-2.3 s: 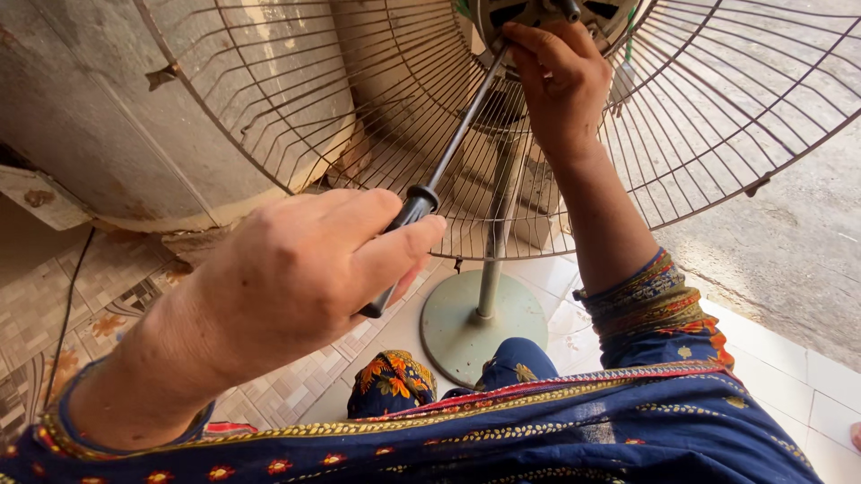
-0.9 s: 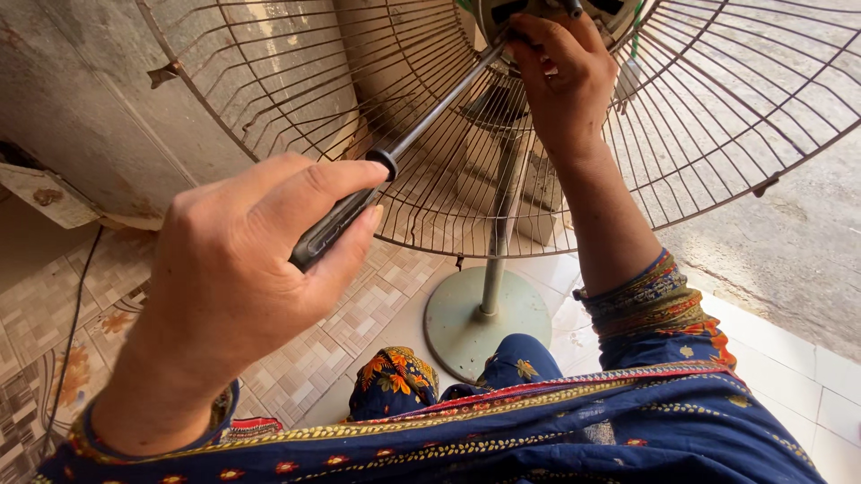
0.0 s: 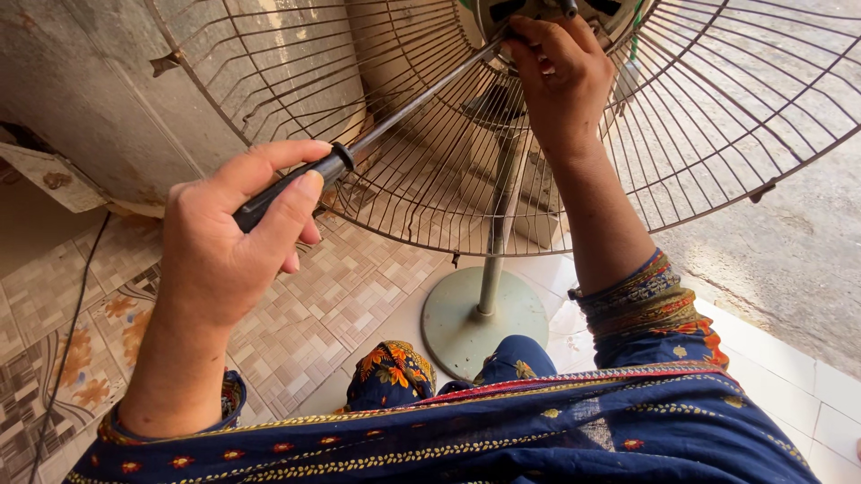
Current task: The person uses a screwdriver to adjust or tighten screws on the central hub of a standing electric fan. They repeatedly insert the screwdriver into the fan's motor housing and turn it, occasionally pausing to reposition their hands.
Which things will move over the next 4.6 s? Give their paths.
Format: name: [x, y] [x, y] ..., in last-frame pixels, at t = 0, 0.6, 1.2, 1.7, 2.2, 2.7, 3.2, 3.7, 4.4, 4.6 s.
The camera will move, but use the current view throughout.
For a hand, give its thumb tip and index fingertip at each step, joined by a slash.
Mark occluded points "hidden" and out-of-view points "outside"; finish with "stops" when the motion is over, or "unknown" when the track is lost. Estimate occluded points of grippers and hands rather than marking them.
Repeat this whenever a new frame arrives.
black-handled screwdriver: [363, 142] [379, 142] [381, 149] [355, 136] [372, 127] [360, 153] [394, 152] [409, 173] [420, 178] [423, 183]
left hand: [313, 180]/[323, 153] [351, 196]/[361, 160] [348, 190]/[345, 147] [316, 179]/[320, 132] [334, 184]/[352, 137] [315, 194]/[299, 156] [325, 221]/[335, 199] [347, 241]/[366, 225] [389, 269]/[385, 222] [400, 273]/[395, 222]
right hand: [509, 36]/[516, 23] [514, 38]/[517, 20] [509, 36]/[517, 22] [509, 35]/[516, 20] [512, 37]/[519, 19] [510, 37]/[518, 18] [503, 46]/[527, 19] [495, 48]/[520, 16] [504, 44]/[512, 28] [510, 41]/[516, 28]

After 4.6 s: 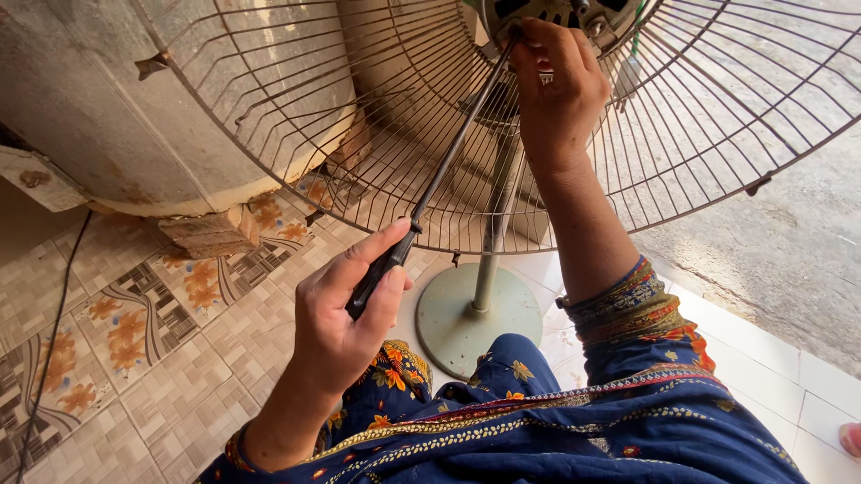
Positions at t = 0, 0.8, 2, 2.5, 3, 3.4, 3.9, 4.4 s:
black-handled screwdriver: [433, 186] [433, 200] [435, 137] [420, 137] [376, 148] [356, 135] [359, 128] [366, 119]
left hand: [407, 277]/[404, 225] [416, 280]/[400, 236] [414, 196]/[399, 152] [403, 233]/[384, 141] [337, 198]/[353, 158] [314, 177]/[333, 142] [329, 179]/[336, 132] [322, 169]/[371, 121]
right hand: [521, 38]/[529, 25] [519, 42]/[529, 24] [488, 97]/[471, 61] [459, 90]/[448, 75] [448, 99]/[446, 76] outside outside [526, 15]/outside

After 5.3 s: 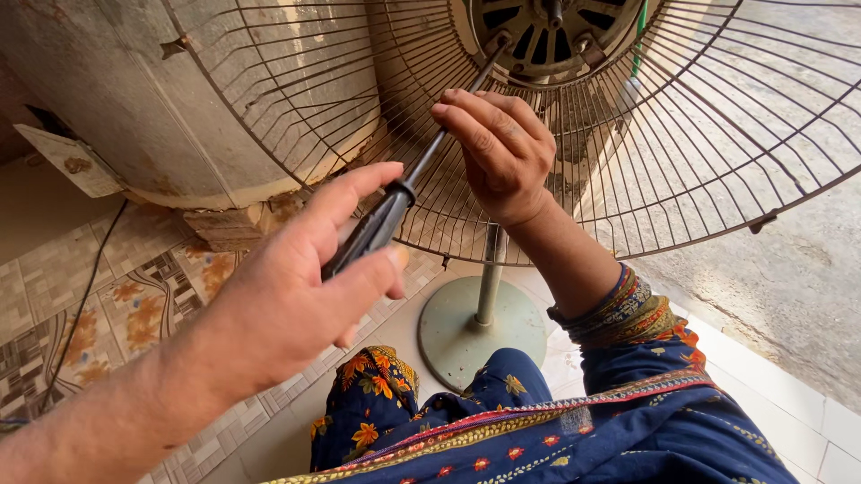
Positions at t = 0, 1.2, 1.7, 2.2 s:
left hand: [393, 257]/[389, 173] [371, 240]/[411, 170] [375, 249]/[384, 167] [387, 264]/[392, 179]

